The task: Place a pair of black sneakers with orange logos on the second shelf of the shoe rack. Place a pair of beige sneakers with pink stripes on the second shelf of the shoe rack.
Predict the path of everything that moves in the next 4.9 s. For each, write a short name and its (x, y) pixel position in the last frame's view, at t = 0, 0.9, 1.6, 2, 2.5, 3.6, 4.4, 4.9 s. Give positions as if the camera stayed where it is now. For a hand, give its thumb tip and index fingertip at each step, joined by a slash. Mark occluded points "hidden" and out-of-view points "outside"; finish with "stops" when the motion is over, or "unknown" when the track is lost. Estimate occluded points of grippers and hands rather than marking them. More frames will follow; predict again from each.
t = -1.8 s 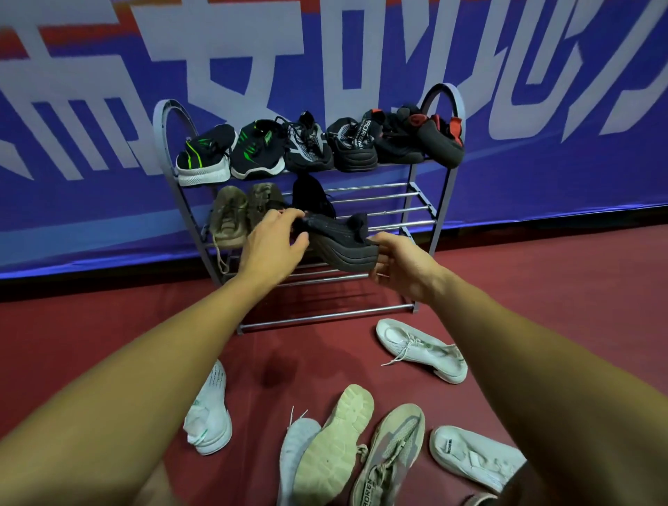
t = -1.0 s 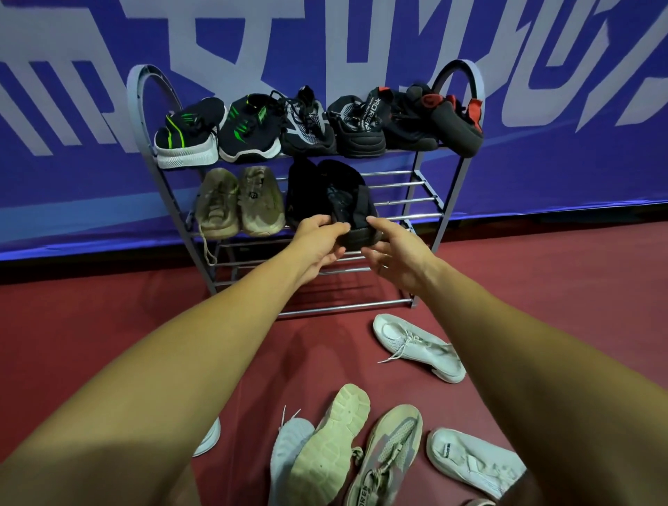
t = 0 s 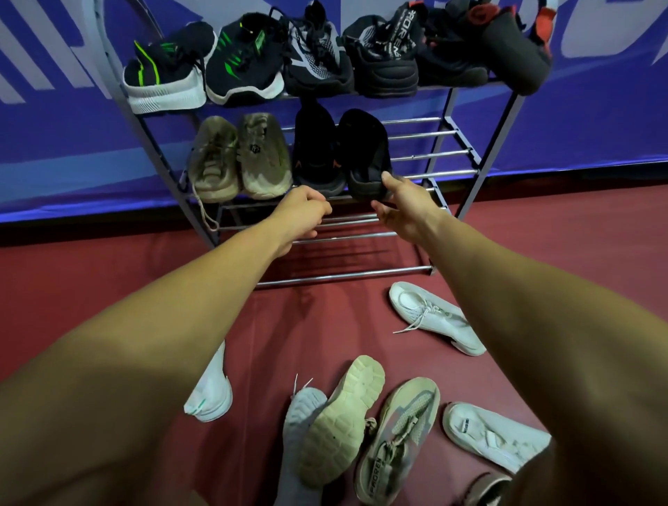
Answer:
beige sneaker with pink stripes: (342, 420) (342, 420) (342, 420) (342, 420) (351, 422) (368, 273) (408, 191) (423, 156)
left hand: (327, 206)/(327, 200) (341, 256)/(339, 250) (351, 383)/(346, 367) (339, 420)/(329, 401) (341, 424)/(333, 421) (384, 298)/(357, 288) (375, 232)/(368, 226) (407, 193)/(408, 193)
right hand: (381, 174)/(383, 179) (375, 227)/(378, 237) (354, 356)/(367, 359) (354, 395)/(364, 404) (354, 389)/(359, 398) (398, 221)/(396, 236) (440, 169)/(435, 176) (420, 204)/(420, 205)

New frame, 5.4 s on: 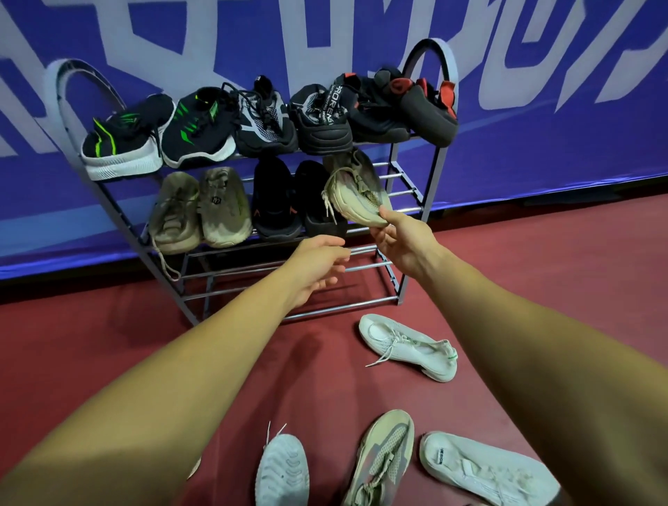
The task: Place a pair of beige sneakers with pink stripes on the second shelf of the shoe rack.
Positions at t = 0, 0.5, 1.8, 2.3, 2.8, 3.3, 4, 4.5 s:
beige sneaker with pink stripes: (381, 461) (381, 461) (381, 461) (381, 461) (376, 480) (375, 472) (375, 372) (402, 300)
left hand: (349, 252)/(348, 243) (337, 247)/(328, 233) (362, 363)/(355, 352) (362, 440)/(355, 431) (367, 476)/(361, 467) (368, 476)/(364, 460) (371, 379)/(361, 365) (380, 309)/(382, 289)
right hand: (376, 212)/(373, 216) (384, 209)/(379, 217) (362, 341)/(366, 354) (372, 414)/(385, 430) (372, 469)/(386, 465) (383, 475)/(385, 479) (390, 359)/(391, 355) (427, 277)/(436, 271)

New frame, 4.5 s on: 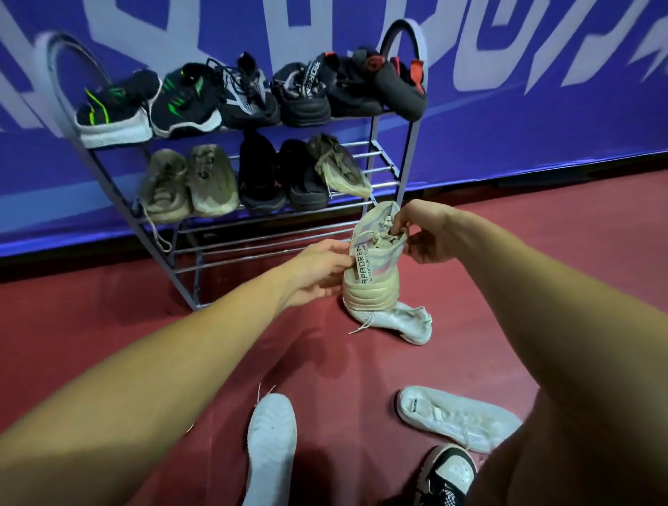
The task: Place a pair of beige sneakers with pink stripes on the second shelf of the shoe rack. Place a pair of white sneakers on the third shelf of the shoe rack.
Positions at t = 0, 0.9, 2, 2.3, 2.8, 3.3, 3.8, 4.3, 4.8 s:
beige sneaker with pink stripes: (375, 258) (357, 188) (372, 164) (380, 163) (382, 163) (378, 172) stops
left hand: (355, 266)/(358, 251) (356, 196)/(337, 187) (365, 193)/(362, 199) (368, 191)/(360, 197) (366, 189)/(360, 195) (351, 226)/(346, 228) (324, 282)/(319, 288) (291, 348)/(285, 351) (252, 407)/(245, 412)
right hand: (397, 238)/(404, 231) (377, 213)/(377, 223) (392, 184)/(387, 189) (395, 180)/(389, 186) (398, 178)/(392, 193) (378, 208)/(380, 223) (337, 273)/(345, 282) (291, 342)/(300, 350) (272, 389)/(284, 399)

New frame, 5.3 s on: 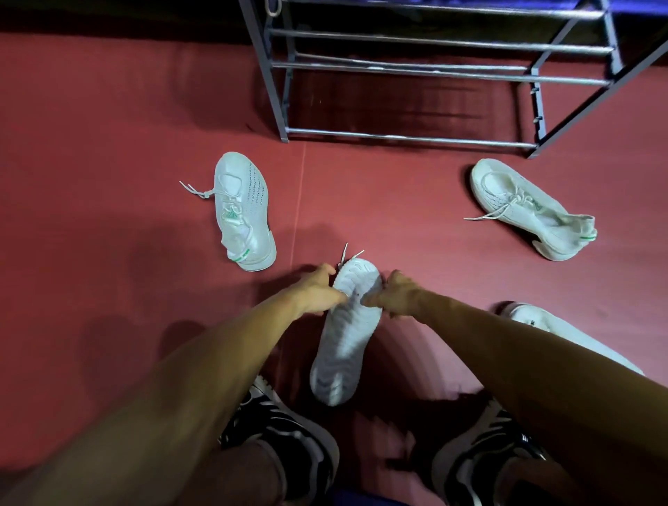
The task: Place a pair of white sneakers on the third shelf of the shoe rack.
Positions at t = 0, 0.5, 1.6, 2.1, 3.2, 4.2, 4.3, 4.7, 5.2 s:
plain white sneaker: (347, 331) (351, 295) (370, 108) (351, 69) (299, 12) (302, 25) stops
left hand: (346, 298)/(338, 277) (339, 264)/(338, 249) (309, 149)/(330, 135) (343, 122)/(342, 132) (300, 59)/(290, 50) (273, 90)/(270, 95) (261, 114)/(258, 117) (254, 182)/(251, 181) (242, 229)/(237, 230)
right hand: (362, 301)/(372, 299) (363, 250)/(378, 265) (393, 127)/(397, 112) (376, 97)/(379, 78) (315, 59)/(314, 52) (306, 82)/(306, 97) (297, 102)/(299, 112) (275, 172)/(282, 184) (255, 223)/(258, 228)

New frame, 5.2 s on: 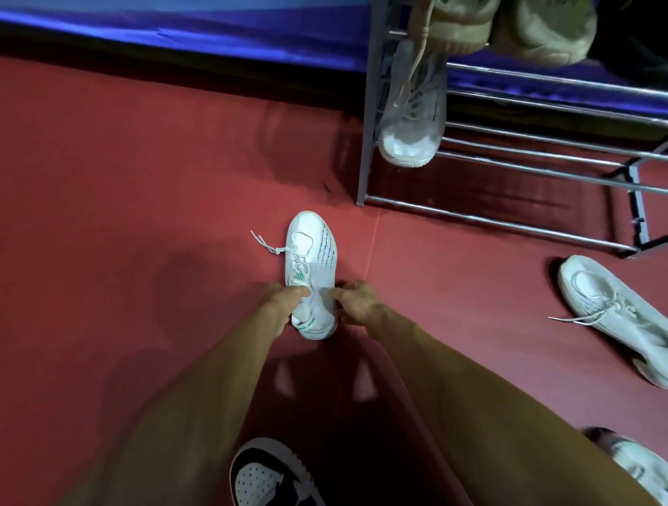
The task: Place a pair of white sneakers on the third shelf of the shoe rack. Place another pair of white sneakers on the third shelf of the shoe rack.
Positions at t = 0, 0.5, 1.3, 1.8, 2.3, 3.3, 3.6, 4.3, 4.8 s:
white sneaker with green accents: (311, 275) (323, 275) (416, 278) (474, 270) (468, 253) (494, 141) (490, 129) (479, 124) (485, 117)
left hand: (309, 293)/(301, 292) (304, 297)/(311, 289) (371, 264)/(378, 256) (421, 243)/(449, 249) (402, 241)/(427, 251) (507, 157)/(479, 173) (501, 149)/(481, 160) (491, 140)/(475, 155) (511, 197)/(493, 207)
right hand: (324, 290)/(327, 297) (350, 300)/(348, 303) (525, 271)/(521, 248) (586, 276)/(581, 274) (580, 242)/(573, 237) (511, 190)/(509, 183) (499, 163)/(505, 165) (497, 146)/(494, 162) (522, 195)/(528, 208)

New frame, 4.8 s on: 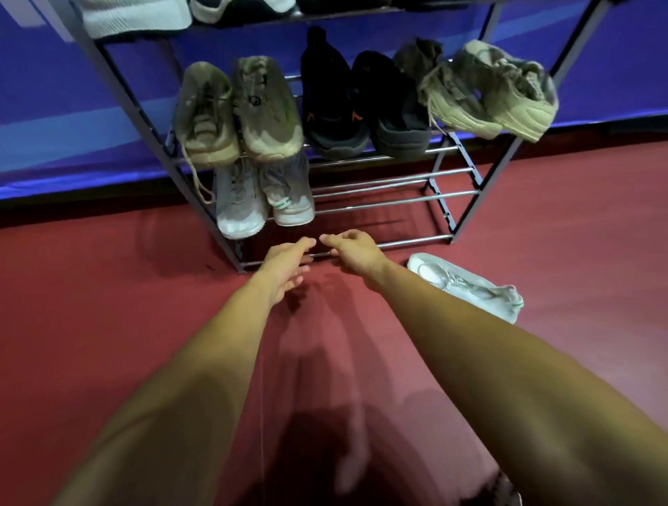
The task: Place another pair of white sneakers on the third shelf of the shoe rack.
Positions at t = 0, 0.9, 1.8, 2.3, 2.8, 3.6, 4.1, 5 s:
white sneaker with black insole label: (488, 403) (488, 403) (527, 422) (483, 375) (435, 304) (342, 205) (335, 194) (340, 192)
left hand: (316, 237)/(314, 247) (451, 340)/(453, 345) (495, 399)/(487, 387) (449, 371)/(445, 362) (398, 332)/(401, 328) (342, 251)/(345, 251) (343, 220)/(345, 221) (346, 208)/(347, 213)
right hand: (321, 234)/(333, 241) (455, 332)/(466, 346) (525, 391)/(524, 383) (487, 358)/(481, 351) (430, 307)/(422, 304) (355, 235)/(363, 245) (352, 212)/(354, 213) (356, 206)/(360, 210)

